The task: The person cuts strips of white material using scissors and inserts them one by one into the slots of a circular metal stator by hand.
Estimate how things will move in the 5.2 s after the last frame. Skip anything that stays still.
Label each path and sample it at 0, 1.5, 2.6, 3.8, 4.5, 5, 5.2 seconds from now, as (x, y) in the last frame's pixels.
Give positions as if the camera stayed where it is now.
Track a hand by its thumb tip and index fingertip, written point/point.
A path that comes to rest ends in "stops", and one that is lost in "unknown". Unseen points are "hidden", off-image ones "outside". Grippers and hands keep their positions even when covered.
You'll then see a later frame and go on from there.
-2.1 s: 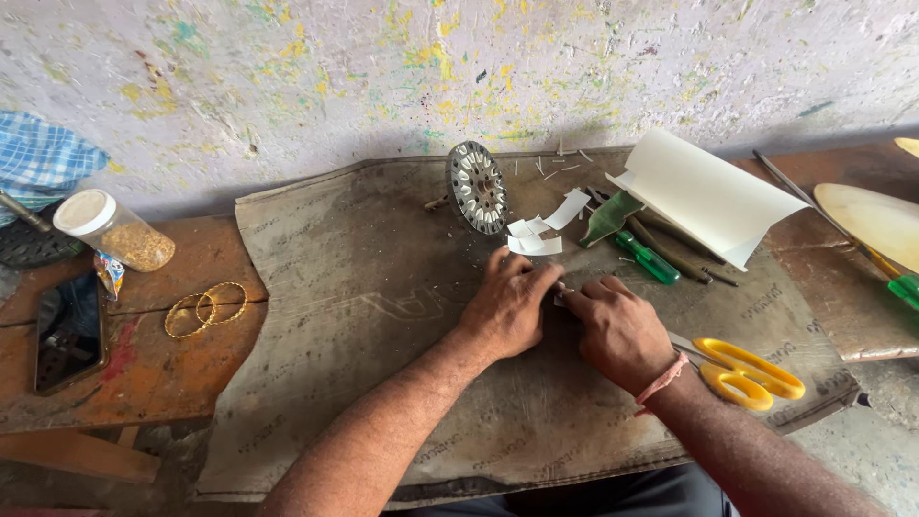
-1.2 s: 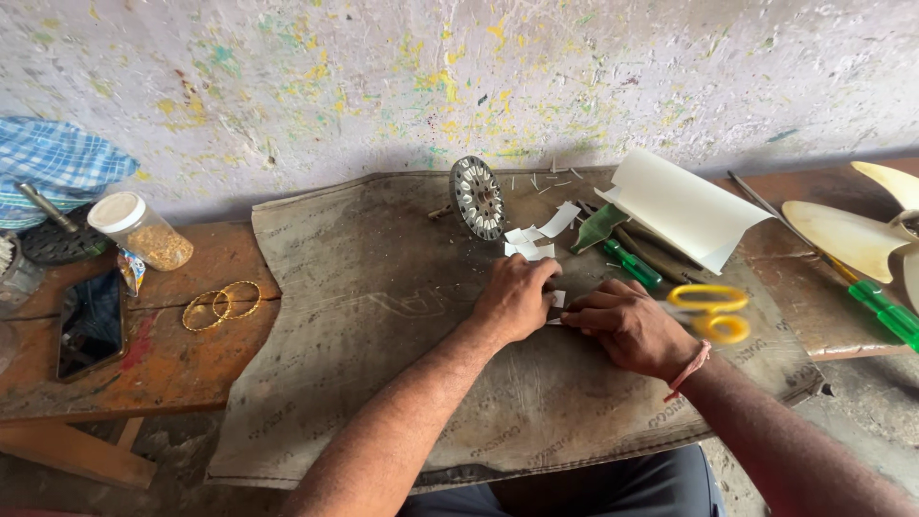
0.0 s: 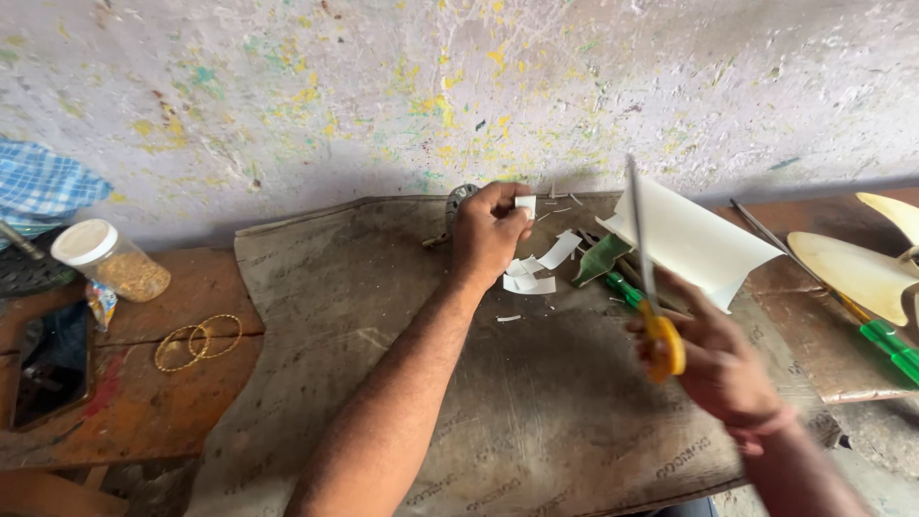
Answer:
yellow-handled scissors: (649, 294) (564, 270) (563, 270) (564, 270) (604, 271) (692, 315) (684, 310)
small white paper piece: (526, 207) (532, 179) (530, 176) (528, 176) (533, 183) (580, 219) (585, 258)
left hand: (527, 210)/(530, 194) (535, 182)/(532, 172) (532, 180)/(530, 170) (532, 179)/(531, 171) (535, 187)/(545, 163) (576, 219)/(571, 219) (576, 256)/(578, 250)
right hand: (666, 346)/(657, 279) (570, 331)/(565, 274) (568, 332)/(562, 277) (570, 332)/(562, 281) (609, 314)/(601, 272) (686, 357)/(700, 330) (694, 350)/(711, 342)

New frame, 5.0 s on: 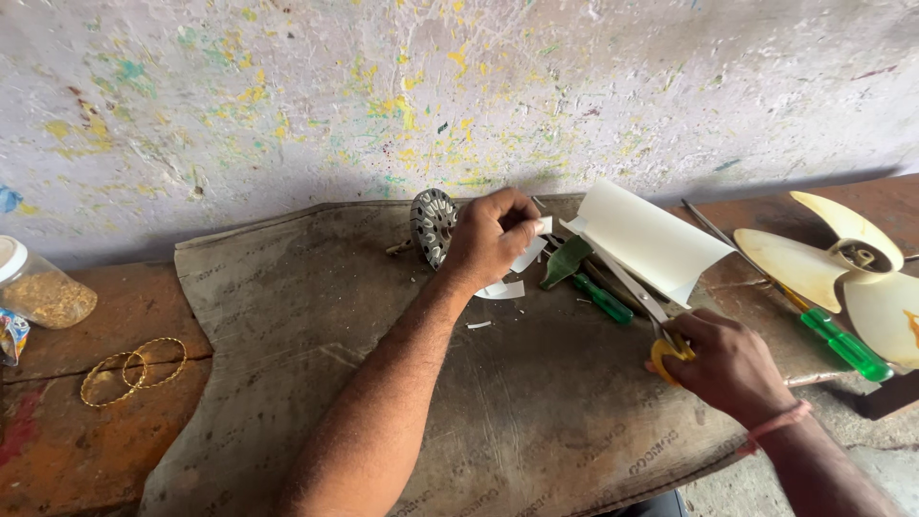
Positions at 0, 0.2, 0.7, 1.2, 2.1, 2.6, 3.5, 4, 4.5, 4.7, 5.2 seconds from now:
yellow-handled scissors: (653, 316) (645, 311) (654, 327) (654, 327) (654, 327) (654, 327) (654, 327) (649, 323) (657, 301) (667, 348) (679, 372)
small white paper piece: (543, 225) (549, 264) (529, 349) (525, 352) (526, 354) (525, 355) (524, 354) (530, 354) (532, 352) (530, 347) (537, 352)
left hand: (539, 226)/(534, 226) (540, 262)/(542, 256) (521, 344)/(519, 330) (519, 353)/(515, 334) (511, 351)/(510, 347) (510, 354)/(509, 349) (509, 353)/(514, 354) (506, 362)/(518, 353) (527, 361)/(522, 355) (535, 361)/(514, 358) (537, 370)/(524, 364)
right hand: (649, 356)/(661, 329) (655, 348)/(671, 340) (553, 349)/(553, 335) (533, 355)/(528, 342) (539, 356)/(531, 349) (542, 357)/(538, 355) (566, 370)/(532, 353) (631, 309)/(639, 310) (651, 294)/(651, 258) (646, 287)/(637, 292) (611, 332)/(597, 324)

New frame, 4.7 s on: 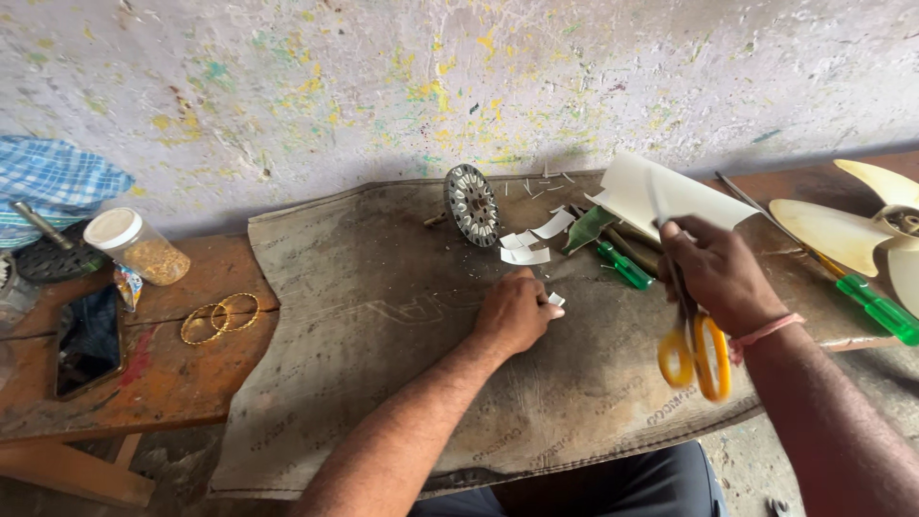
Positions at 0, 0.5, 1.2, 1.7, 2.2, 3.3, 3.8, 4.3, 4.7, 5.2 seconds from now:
yellow-handled scissors: (679, 290) (690, 313) (668, 315) (672, 315) (698, 314) (663, 311) (677, 323) (671, 310) stops
small white paper piece: (556, 300) (562, 304) (561, 299) (563, 300) (559, 297) (552, 295) (557, 299) (551, 297) (548, 254) (518, 165)
left hand: (560, 312)/(541, 310) (562, 319)/(550, 315) (552, 325)/(548, 312) (554, 326)/(549, 320) (570, 309)/(547, 301) (529, 312)/(546, 279) (528, 312)/(545, 289) (552, 299)/(541, 280) (557, 281)/(548, 273) (510, 180)/(515, 174)
right hand: (662, 237)/(656, 245) (629, 282)/(617, 275) (575, 301)/(593, 300) (584, 293)/(596, 294) (618, 282)/(600, 274) (585, 319)/(556, 297) (598, 334)/(564, 310) (595, 327)/(569, 314) (585, 271)/(584, 265) (526, 171)/(524, 159)

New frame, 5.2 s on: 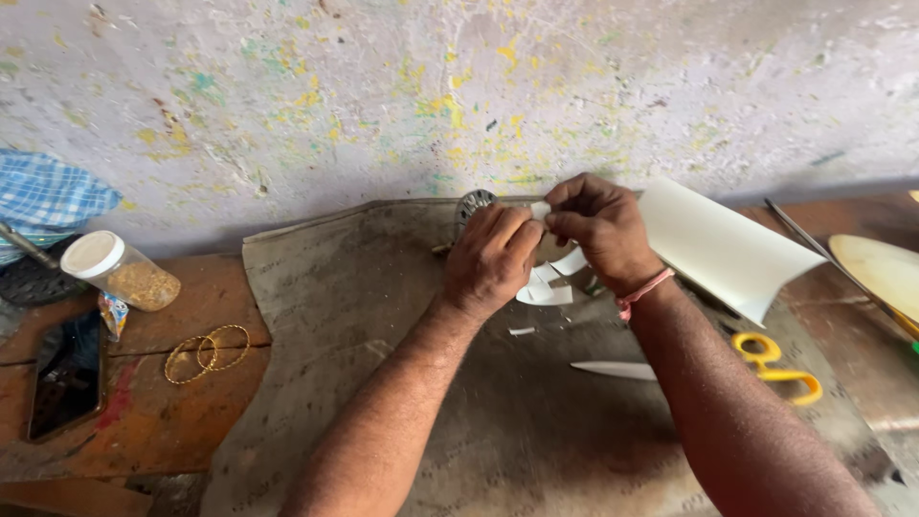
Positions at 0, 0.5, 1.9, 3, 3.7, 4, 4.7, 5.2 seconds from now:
small white paper piece: (540, 211) (525, 214) (518, 241) (495, 241) (512, 239) (510, 243) (520, 243) (520, 250)
circular metal stator with shaft: (472, 211) (472, 211) (472, 211) (472, 211) (472, 211) (456, 237) (480, 242) (485, 245)
left hand: (530, 230)/(535, 226) (522, 223)/(521, 189) (509, 244)/(506, 244) (489, 242)/(486, 241) (447, 226)/(438, 176) (464, 267)/(469, 192) (509, 307)/(505, 197) (508, 314)/(509, 202)
right hand: (549, 217)/(547, 202) (540, 216)/(541, 195) (526, 248)/(529, 244) (497, 251)/(499, 236) (518, 251)/(521, 236) (518, 255)/(520, 240) (529, 252)/(532, 239) (527, 250)/(527, 241)

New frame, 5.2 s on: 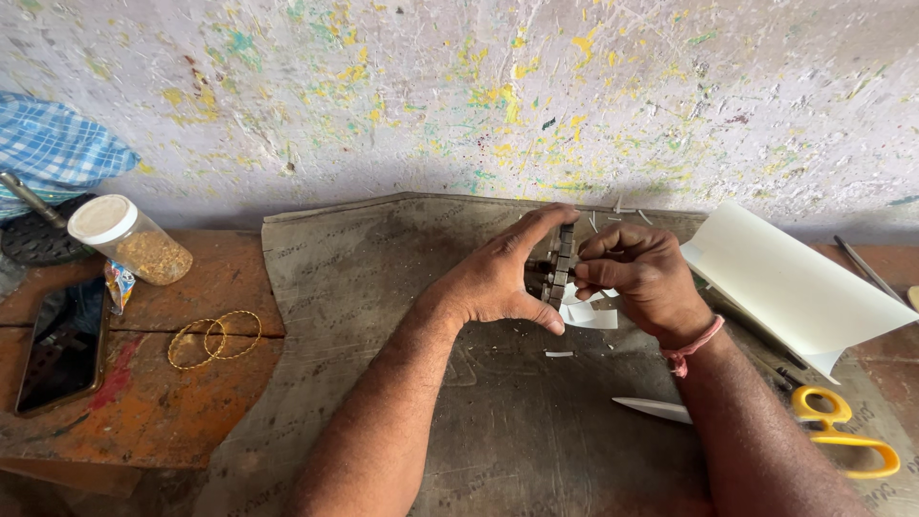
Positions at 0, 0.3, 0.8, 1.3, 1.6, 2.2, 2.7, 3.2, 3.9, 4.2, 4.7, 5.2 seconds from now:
small white paper piece: (577, 267) (579, 260) (564, 270) (564, 272) (565, 272) (563, 274) (564, 277) (566, 274) (561, 270) stops
circular metal stator with shaft: (559, 267) (555, 263) (561, 262) (554, 260) (553, 262) (554, 263) (557, 264) (555, 264) (551, 260) stops
left hand: (558, 338)/(571, 211) (546, 322)/(560, 209) (547, 321)/(558, 207) (553, 325)/(562, 205) (556, 327)/(565, 208) (554, 330)/(565, 211) (555, 332)/(570, 212) (557, 329)/(567, 209) (554, 325)/(561, 204) (550, 323)/(563, 206) stops
right hand: (586, 267)/(587, 257) (587, 270)/(593, 255) (568, 278)/(576, 267) (568, 274)/(574, 269) (565, 276)/(572, 271) (565, 287)/(569, 277) (567, 289)/(569, 278) (569, 279)/(572, 268) (565, 274)/(568, 266) (561, 278)/(558, 268) stops

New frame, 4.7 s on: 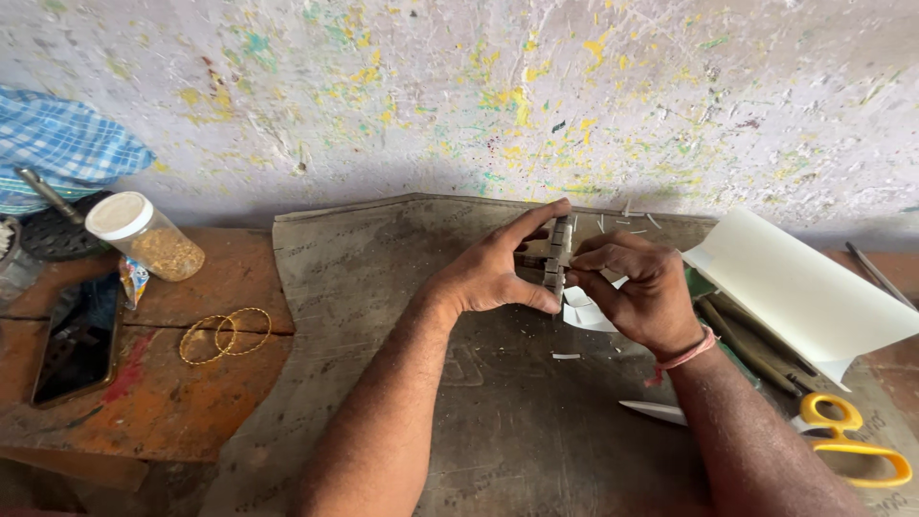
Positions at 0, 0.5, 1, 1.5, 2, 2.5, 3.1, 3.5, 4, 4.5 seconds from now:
small white paper piece: (569, 267) (570, 268) (568, 269) (571, 270) (568, 270) (575, 261) (578, 265) (592, 255) (572, 269) (570, 281)
right hand: (575, 277)/(576, 265) (574, 276)/(572, 265) (570, 278)/(572, 267) (578, 279)/(575, 266) (573, 279)/(574, 269) (583, 271)/(584, 260) (585, 270)/(589, 269) (600, 263)/(599, 253) (577, 278)/(578, 269) (574, 280)/(587, 278)

